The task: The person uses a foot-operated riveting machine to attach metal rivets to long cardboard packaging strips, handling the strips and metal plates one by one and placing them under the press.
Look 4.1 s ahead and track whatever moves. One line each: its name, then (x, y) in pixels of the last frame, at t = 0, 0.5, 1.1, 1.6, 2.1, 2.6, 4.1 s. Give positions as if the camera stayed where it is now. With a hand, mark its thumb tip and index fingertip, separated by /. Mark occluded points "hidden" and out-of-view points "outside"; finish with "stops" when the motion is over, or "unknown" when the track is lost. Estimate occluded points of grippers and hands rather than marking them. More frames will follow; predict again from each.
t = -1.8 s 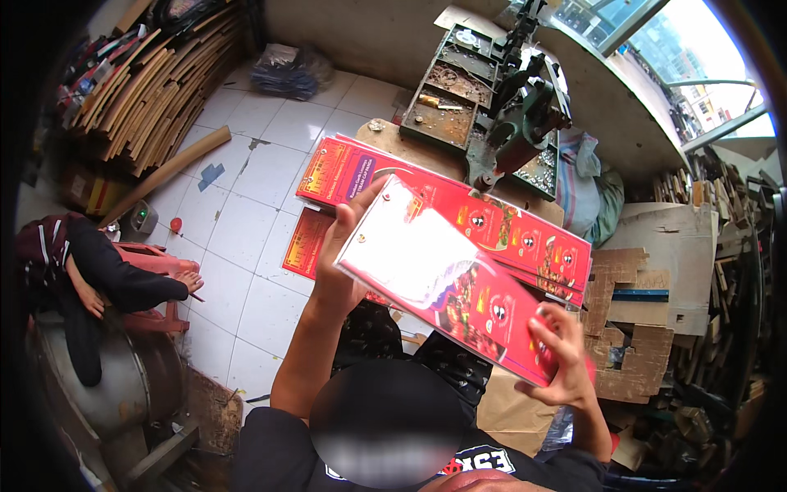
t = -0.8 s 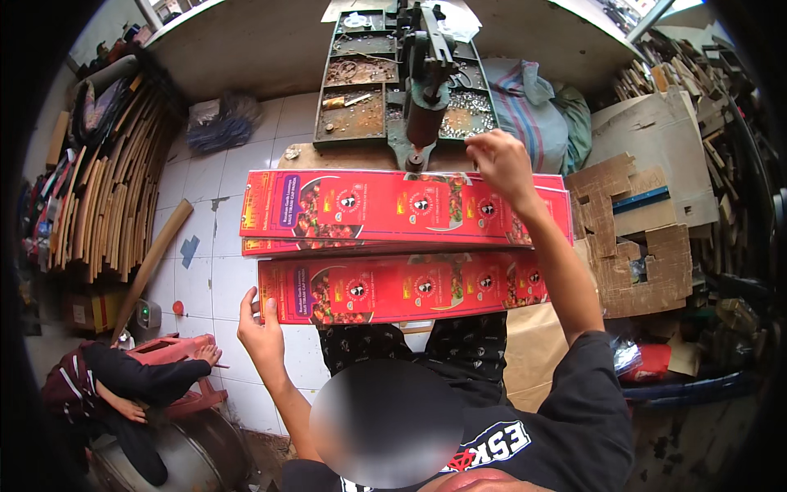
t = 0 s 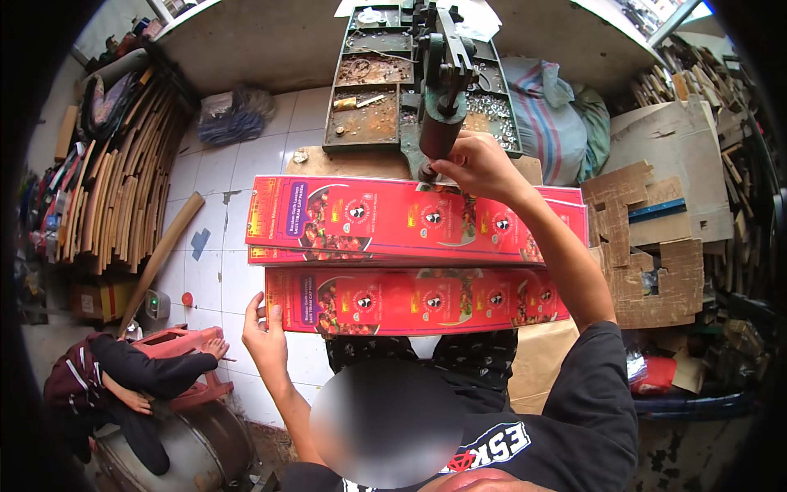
red printed strip with gray back: (416, 301) (415, 303) (466, 338) (467, 301) (478, 259) (477, 255) (486, 256)
left hand: (274, 307)/(261, 293) (258, 304)/(263, 296) (385, 237)/(396, 227) (357, 207)/(378, 203) (407, 204)/(407, 182) (410, 205)/(410, 181) (415, 199)/(413, 178)
right hand: (437, 167)/(439, 160) (516, 203)/(513, 183) (483, 367)/(440, 384) (513, 326)/(518, 288) (527, 288)/(532, 250) (526, 288)/(533, 252) (528, 281)/(533, 250)

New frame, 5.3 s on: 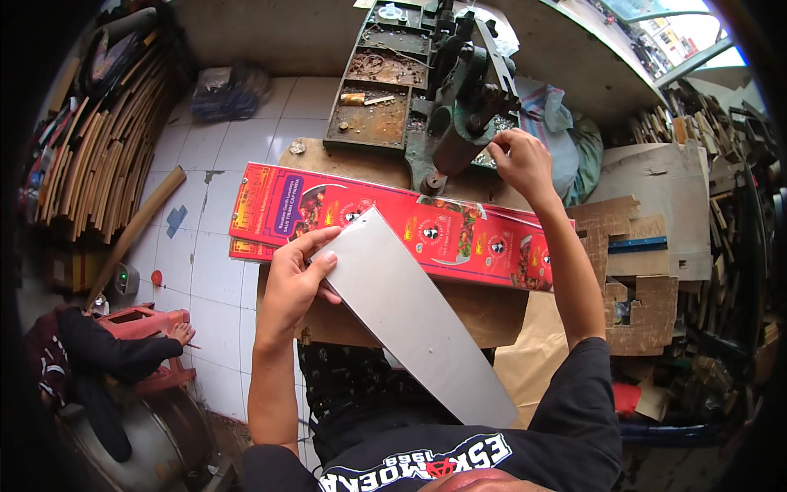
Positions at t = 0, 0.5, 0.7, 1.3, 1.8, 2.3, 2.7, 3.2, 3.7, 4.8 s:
red printed strip with gray back: (416, 317) (413, 317) (418, 314) (417, 317) (423, 310) (478, 284) (480, 279) (485, 279) (483, 281) (486, 286)
left hand: (335, 253)/(339, 231) (334, 251)/(338, 229) (336, 252)/(342, 228) (335, 253)/(339, 229) (344, 248)/(350, 222) (418, 199)/(414, 179) (423, 201)/(419, 182) (425, 199)/(424, 182) stops
right hand: (493, 147)/(496, 146) (489, 154)/(487, 150) (489, 147)/(488, 142) (446, 177)/(444, 167) (470, 285)/(463, 266) (500, 302)/(515, 259) (505, 296)/(518, 257) (507, 292)/(519, 256) stops

